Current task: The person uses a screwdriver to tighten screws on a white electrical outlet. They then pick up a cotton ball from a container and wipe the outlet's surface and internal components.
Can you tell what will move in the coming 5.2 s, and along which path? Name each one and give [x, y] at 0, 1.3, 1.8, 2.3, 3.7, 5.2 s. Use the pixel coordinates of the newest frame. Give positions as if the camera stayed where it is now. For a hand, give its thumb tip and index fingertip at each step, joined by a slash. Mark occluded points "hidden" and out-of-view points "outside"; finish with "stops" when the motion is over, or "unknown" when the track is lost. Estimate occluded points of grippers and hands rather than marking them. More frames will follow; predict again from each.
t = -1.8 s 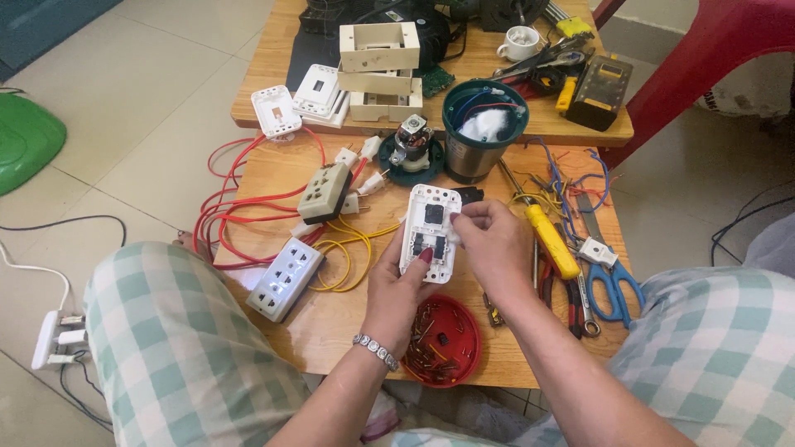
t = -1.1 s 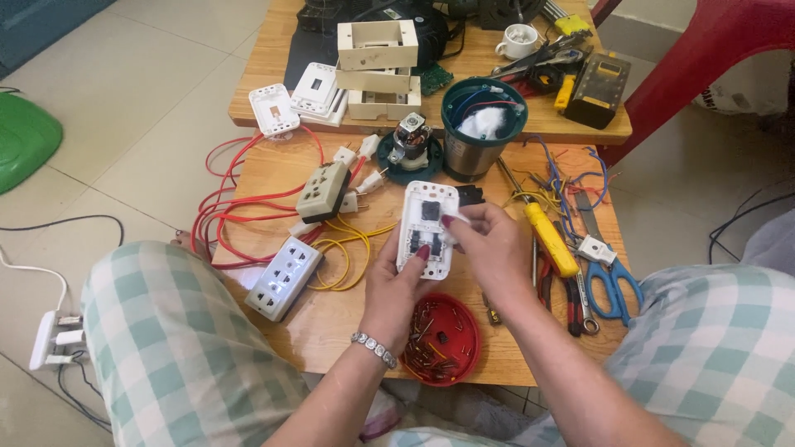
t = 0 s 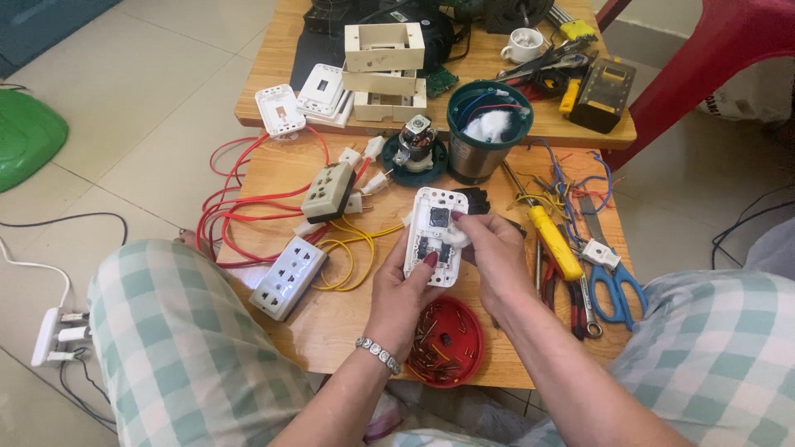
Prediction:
white electrical outlet plate: [436, 236] [432, 230] [442, 234] [422, 242] [377, 232] [380, 247]
small white cotton ball: [456, 235] [461, 214] [463, 217] [444, 228] [523, 244] [398, 260]
left hand: [434, 260]/[409, 227] [428, 252]/[405, 220] [438, 255]/[417, 221] [419, 264]/[400, 228] [380, 249]/[355, 223] [381, 281]/[362, 229]
right hand: [452, 218]/[456, 222] [474, 208]/[473, 206] [471, 214]/[470, 205] [453, 236]/[447, 225] [509, 245]/[513, 241] [402, 252]/[398, 250]

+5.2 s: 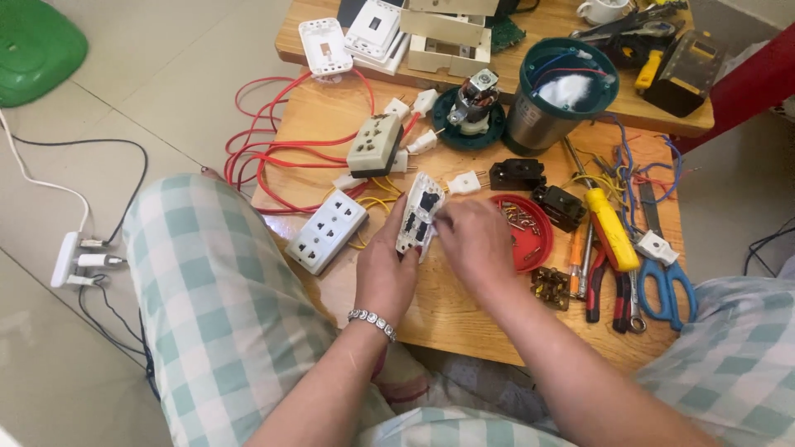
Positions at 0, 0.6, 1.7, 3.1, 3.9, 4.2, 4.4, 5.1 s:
white electrical outlet plate: [420, 216] [417, 213] [416, 211] [422, 214] [426, 210] [428, 213] [427, 219] [441, 209]
small white cotton ball: [434, 231] [420, 253] [420, 252] hidden [417, 235] [433, 232] [444, 230] [489, 223]
left hand: [418, 252]/[402, 195] [414, 250]/[397, 195] [407, 243]/[395, 201] [405, 240]/[400, 200] [404, 242]/[402, 200] [407, 242]/[403, 202] [403, 243]/[402, 202] [425, 234]/[412, 203]
right hand: [439, 223]/[435, 221] [431, 253]/[428, 247] [425, 254]/[427, 251] [426, 257]/[425, 252] [421, 243]/[420, 233] [425, 242]/[421, 239] [454, 231]/[450, 225] [503, 223]/[486, 213]

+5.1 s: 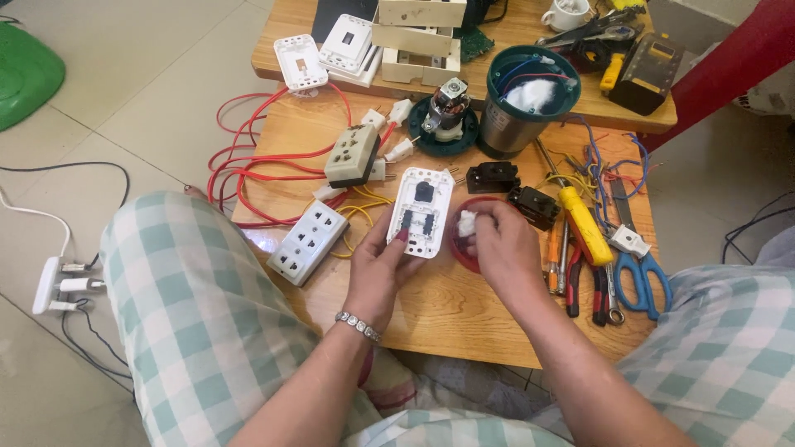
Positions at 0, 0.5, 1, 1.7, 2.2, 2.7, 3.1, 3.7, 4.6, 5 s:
white electrical outlet plate: [420, 212] [420, 211] [399, 224] [414, 234] [414, 236] [412, 237] [400, 219] [429, 214] [411, 205] [417, 221]
small white cotton ball: [467, 223] hidden hidden [435, 219] [434, 225] [430, 225] [448, 220] [449, 256] [452, 256] [466, 205]
left hand: [405, 237]/[392, 207] [408, 228]/[399, 208] [412, 232]/[401, 219] [419, 240]/[405, 215] [417, 244]/[403, 216] [416, 245]/[402, 218] [405, 226]/[389, 199] [396, 220]/[400, 197] [390, 217]/[392, 206] [386, 217]/[394, 208]
right hand: [480, 224]/[464, 215] [448, 231]/[448, 222] [429, 241]/[426, 232] [442, 222]/[441, 209] [438, 224]/[438, 217] [435, 227]/[435, 221] [453, 221]/[458, 207] [441, 219]/[427, 208] [435, 228]/[434, 219] [471, 210]/[472, 178]

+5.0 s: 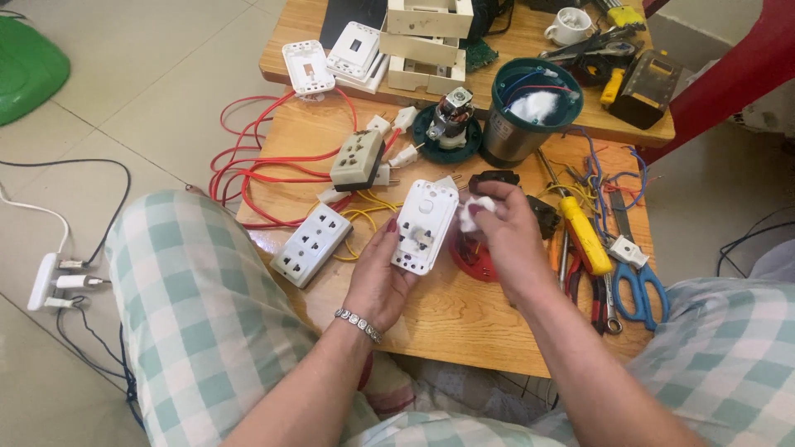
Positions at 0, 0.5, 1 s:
small white cotton ball: [473, 214] [444, 206] [436, 211]
left hand: [393, 222]/[400, 214] [407, 232]/[405, 216] [402, 231]/[401, 214]
right hand: [478, 218]/[480, 186] [455, 213]/[454, 204] [448, 226]/[440, 213]

